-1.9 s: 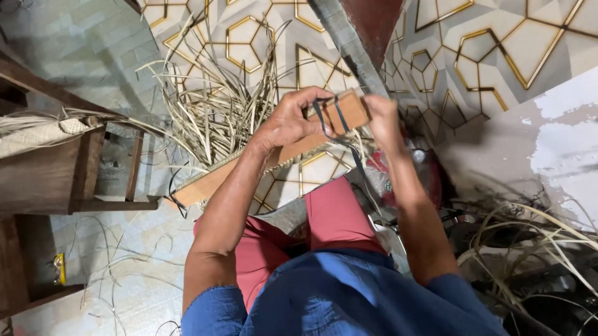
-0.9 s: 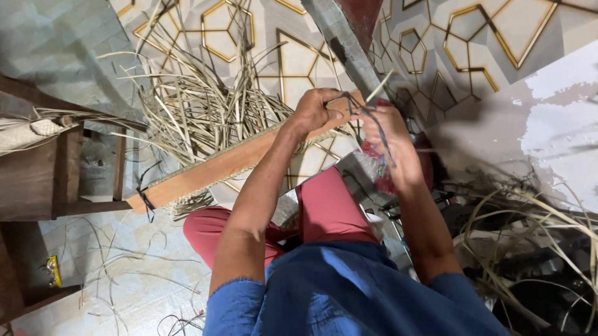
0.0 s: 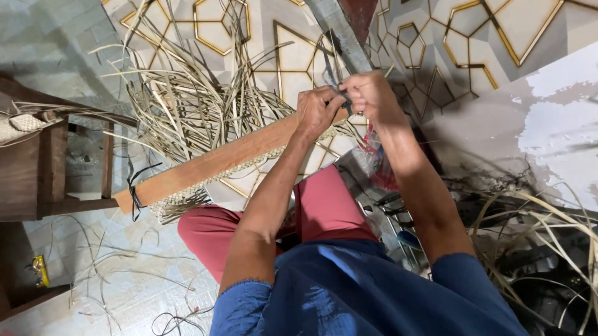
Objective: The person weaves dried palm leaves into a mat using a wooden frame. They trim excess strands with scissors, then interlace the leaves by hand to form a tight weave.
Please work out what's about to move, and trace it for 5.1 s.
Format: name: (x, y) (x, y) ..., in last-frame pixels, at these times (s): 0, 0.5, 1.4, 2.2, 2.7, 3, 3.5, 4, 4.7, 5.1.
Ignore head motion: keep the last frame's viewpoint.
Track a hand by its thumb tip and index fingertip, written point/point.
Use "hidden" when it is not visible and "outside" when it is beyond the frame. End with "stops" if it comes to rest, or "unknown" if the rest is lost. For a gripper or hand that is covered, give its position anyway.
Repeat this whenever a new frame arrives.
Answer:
wooden frame slat: (235, 154) (236, 154) (241, 149) (248, 148) (249, 142) (251, 137) (249, 136) (263, 153) (261, 177) (259, 176)
woven palm leaf mat: (210, 121) (210, 123) (213, 121) (219, 119) (214, 114) (212, 113) (206, 110) (224, 124) (241, 145) (239, 146)
black tie strap: (342, 95) (345, 107) (344, 101) (348, 103) (345, 99) (344, 96) (339, 94) (352, 88) (356, 107) (361, 108)
left hand: (344, 97)/(340, 104) (350, 99)/(341, 101) (342, 94)/(331, 99) (346, 78)/(331, 85) (339, 69)/(326, 72) (334, 60)/(327, 63) (331, 55)/(321, 61) (358, 99)/(352, 102) (361, 121)/(356, 124) (358, 109)/(350, 117)
right hand: (344, 83)/(341, 86) (359, 105)/(348, 112) (366, 119)/(357, 122) (378, 135)/(376, 132) (375, 137)/(369, 142) (379, 119)/(375, 125) (361, 124)/(362, 134) (361, 77)/(360, 79) (353, 96)/(355, 96) (372, 105)/(374, 105)

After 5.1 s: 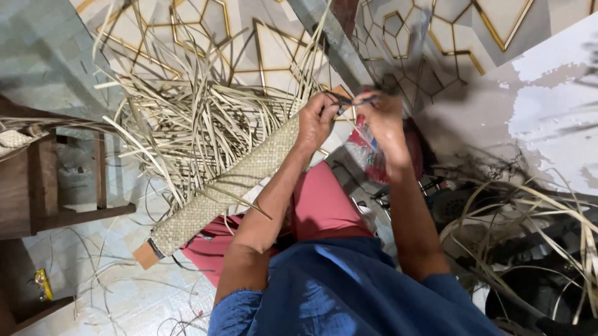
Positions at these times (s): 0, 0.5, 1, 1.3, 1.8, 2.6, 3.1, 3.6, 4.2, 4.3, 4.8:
black tie strap: (342, 103) (342, 111) (335, 107) (334, 104) (330, 108) (336, 110) (324, 104) (333, 106) stops
left hand: (339, 104)/(332, 112) (342, 100)/(336, 102) (336, 100)/(327, 105) (336, 96)/(333, 98) (337, 110)/(327, 103) (335, 106)/(336, 104) (290, 68)/(294, 81) (303, 48)/(301, 63) (323, 71)/(321, 73) (324, 74)/(320, 72) (309, 33)/(308, 41)
right hand: (353, 99)/(355, 98) (355, 113)/(355, 118) (339, 103)/(337, 97) (343, 109)/(342, 106) (339, 106)/(343, 114) (338, 108)/(340, 113) (339, 107)/(346, 117) (349, 116)/(354, 127) (352, 109)/(351, 118) (353, 109)/(357, 124) (341, 111)/(362, 122)

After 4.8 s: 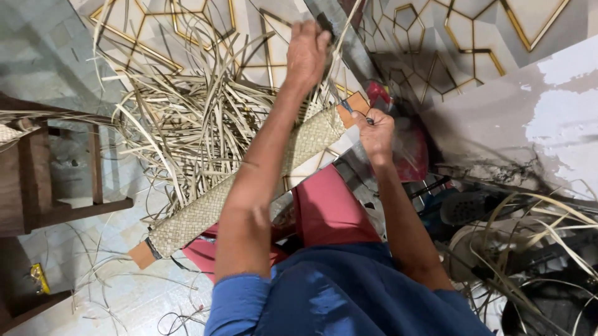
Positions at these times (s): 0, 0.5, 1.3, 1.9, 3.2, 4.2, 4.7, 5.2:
black tie strap: (347, 106) (345, 107) (344, 105) (364, 114) (352, 104) (343, 99) (352, 107) (349, 109)
left hand: (323, 28)/(322, 37) (337, 104)/(333, 110) (336, 91)/(334, 98) (367, 106)/(369, 107) (353, 97)/(352, 106) (356, 105)/(355, 101) (349, 99)/(345, 100) (335, 87)/(327, 89)
right hand: (354, 113)/(376, 125) (351, 110)/(364, 127) (351, 112)/(363, 128) (350, 109)/(359, 121) (356, 114)/(354, 114) (355, 101)/(354, 98) (361, 121)/(364, 126) (365, 125)/(368, 126)

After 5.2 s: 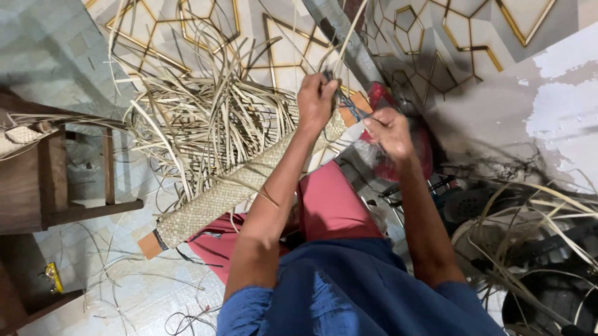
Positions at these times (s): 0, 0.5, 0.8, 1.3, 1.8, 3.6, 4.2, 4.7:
wooden frame slat: (254, 175) (250, 178) (250, 180) (250, 179) (258, 153) (267, 176) (215, 171) (236, 143)
woven palm leaf mat: (230, 144) (230, 148) (230, 150) (229, 150) (233, 130) (238, 152) (175, 161) (210, 165)
black tie strap: (349, 105) (342, 97) (343, 101) (335, 97) (341, 84) (335, 114) hidden hidden
left hand: (336, 83)/(328, 86) (304, 175)/(300, 160) (302, 178)/(303, 163) (303, 177)/(302, 166) (293, 192)/(296, 188) (93, 138)/(36, 153) (299, 264)/(300, 253) (307, 247)/(306, 241)
right hand: (365, 121)/(369, 122) (347, 99)/(346, 97) (348, 87)/(362, 98) (339, 121)/(337, 117) (358, 98)/(349, 89) (259, 202)/(242, 174) (198, 162)/(207, 154) (191, 114)/(172, 125)

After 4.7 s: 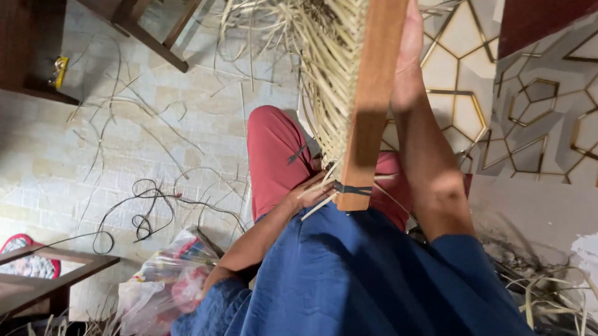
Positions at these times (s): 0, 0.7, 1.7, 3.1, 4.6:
wooden frame slat: (381, 51) (398, 60) (398, 111) (410, 103) (417, 77)
woven palm leaf mat: (332, 56) (335, 54) (350, 78) (370, 67) (373, 62)
left hand: (338, 189)/(339, 183) (339, 129)/(332, 121) (280, 150)/(284, 152) (332, 103)/(332, 93) (289, 115)/(286, 117)
right hand: outside (403, 49)/(394, 35) (404, 107)/(395, 101) (400, 105)/(397, 104) (427, 62)/(428, 55)

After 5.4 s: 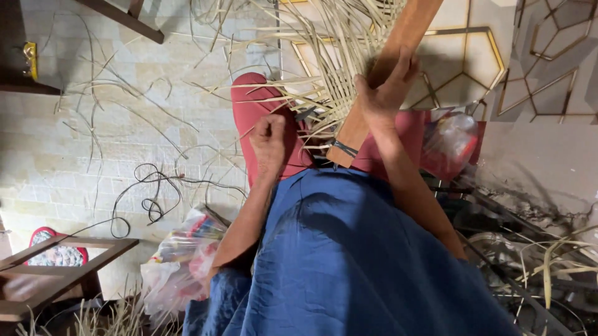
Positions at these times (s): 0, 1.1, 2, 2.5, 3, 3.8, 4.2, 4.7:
wooden frame slat: (400, 45) (408, 66) (406, 67) (410, 60) (411, 58) (410, 56) (407, 53) (413, 52)
woven palm leaf mat: (350, 49) (359, 72) (360, 71) (360, 67) (355, 65) stops
left hand: (281, 117)/(285, 125) (334, 133)/(336, 131) (342, 137)/(341, 139) (337, 136)/(342, 139) (338, 139)/(343, 141) (346, 133)/(340, 141) stops
right hand: (361, 77)/(404, 46) (380, 100)/(412, 74) (374, 102)/(409, 75) (370, 99)/(407, 75) (339, 129)/(339, 126) (360, 132)/(366, 134) (345, 118)/(344, 115) (366, 128)/(366, 126)

